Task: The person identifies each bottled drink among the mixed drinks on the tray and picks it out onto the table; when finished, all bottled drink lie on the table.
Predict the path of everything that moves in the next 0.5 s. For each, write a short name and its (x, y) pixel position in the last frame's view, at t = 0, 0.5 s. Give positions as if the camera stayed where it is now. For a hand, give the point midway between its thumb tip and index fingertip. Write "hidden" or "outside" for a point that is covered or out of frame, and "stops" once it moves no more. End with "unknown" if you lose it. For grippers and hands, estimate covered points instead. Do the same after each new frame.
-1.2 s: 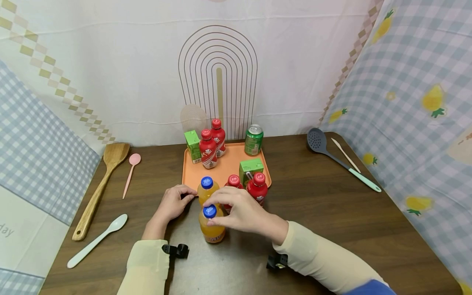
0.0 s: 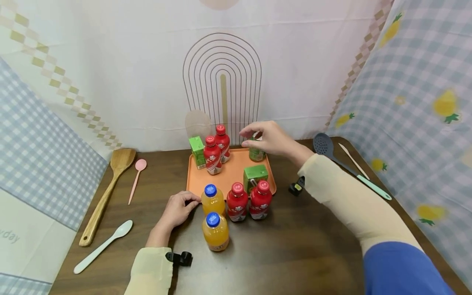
right hand: (243, 140) (226, 129)

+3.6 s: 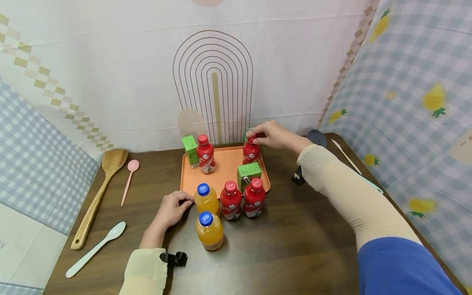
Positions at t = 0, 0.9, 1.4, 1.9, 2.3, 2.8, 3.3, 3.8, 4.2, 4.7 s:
red drink bottle: (251, 152) (259, 153) (259, 153) (260, 154) (270, 154) (291, 168) (293, 185) (281, 208) (263, 219) (243, 227)
right hand: (251, 140) (259, 141) (259, 140) (261, 140) (274, 138) (295, 151) (298, 168) (285, 189) (267, 202) (243, 214)

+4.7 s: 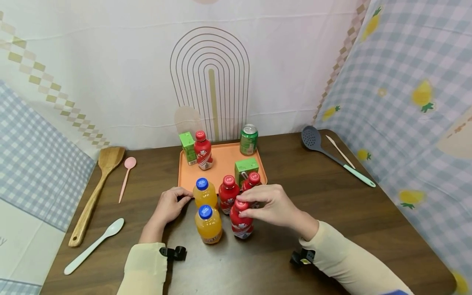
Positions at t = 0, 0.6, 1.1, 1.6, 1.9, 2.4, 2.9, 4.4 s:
right hand: (242, 208) (234, 211) (234, 211) (233, 210) (234, 210) (237, 207) (250, 184) (202, 136)

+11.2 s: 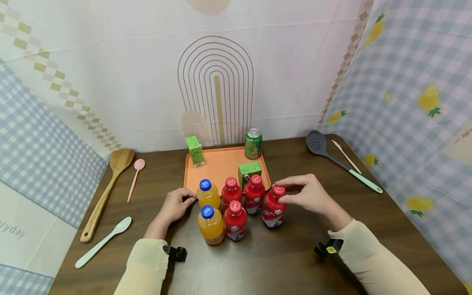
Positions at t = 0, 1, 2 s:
red drink bottle: (275, 206) (258, 219) (257, 217)
right hand: (279, 192) (260, 206) (259, 205)

